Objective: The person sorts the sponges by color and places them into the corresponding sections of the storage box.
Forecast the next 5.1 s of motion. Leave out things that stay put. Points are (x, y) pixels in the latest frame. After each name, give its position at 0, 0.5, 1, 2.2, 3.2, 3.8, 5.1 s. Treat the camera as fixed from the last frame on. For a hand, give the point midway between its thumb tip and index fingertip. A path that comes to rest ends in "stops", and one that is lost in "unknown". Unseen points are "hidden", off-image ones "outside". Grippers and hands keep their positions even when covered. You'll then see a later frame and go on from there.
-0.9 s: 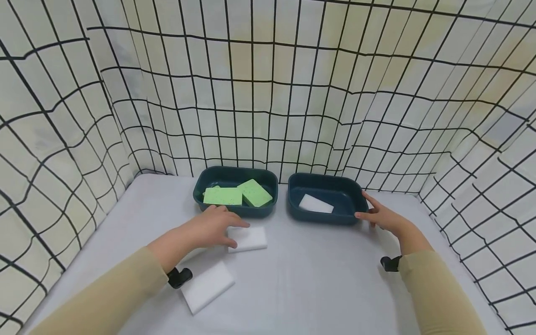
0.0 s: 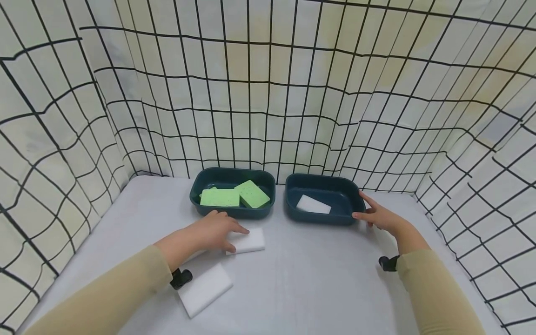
white sponge: (247, 240) (246, 240) (253, 226) (318, 198) (338, 208) (333, 205) (333, 205)
left hand: (232, 241) (231, 243) (237, 228) (302, 200) (321, 207) (325, 203) (276, 202)

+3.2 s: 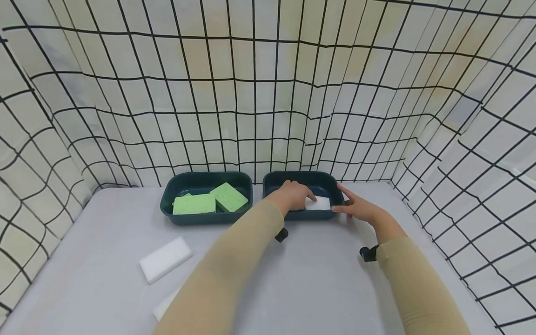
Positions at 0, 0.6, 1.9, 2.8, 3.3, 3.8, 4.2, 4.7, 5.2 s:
white sponge: (165, 260) (165, 260) (165, 260) (165, 260) (165, 260) (163, 260) (165, 259) (166, 259) (165, 245)
left hand: (300, 204) (304, 200) (252, 204) (172, 234) (154, 249) (154, 264) (154, 266) (153, 265) (154, 249)

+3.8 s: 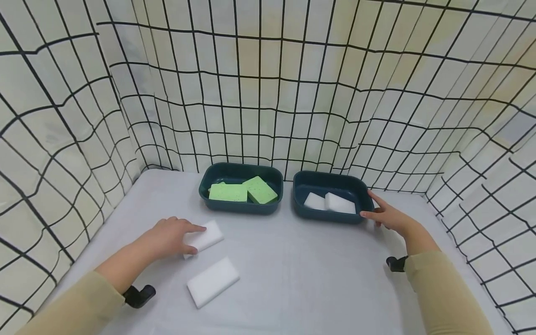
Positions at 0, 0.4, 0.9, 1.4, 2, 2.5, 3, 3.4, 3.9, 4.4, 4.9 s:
white sponge: (204, 238) (204, 238) (204, 238) (206, 226) (239, 203) (288, 194) (313, 192) (314, 195) (321, 199) (320, 201) (314, 201)
left hand: (191, 242) (191, 243) (190, 243) (193, 228) (225, 207) (274, 196) (296, 191) (299, 193) (305, 198) (307, 197) (302, 194)

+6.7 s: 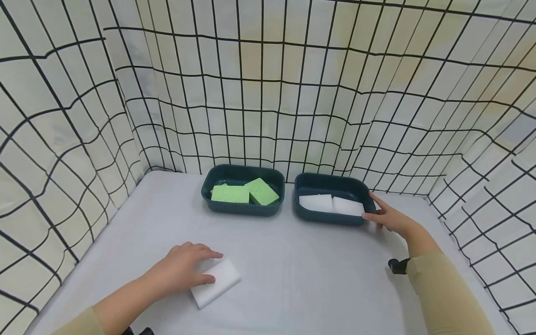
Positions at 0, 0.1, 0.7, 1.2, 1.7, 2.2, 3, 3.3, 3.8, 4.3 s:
white sponge: (216, 283) (216, 283) (218, 280) (218, 280) (222, 264) (239, 243) (280, 208) (300, 198) (328, 195) (337, 198)
left hand: (209, 268) (208, 274) (209, 282) (207, 283) (207, 269) (220, 247) (263, 213) (285, 203) (313, 198) (322, 202)

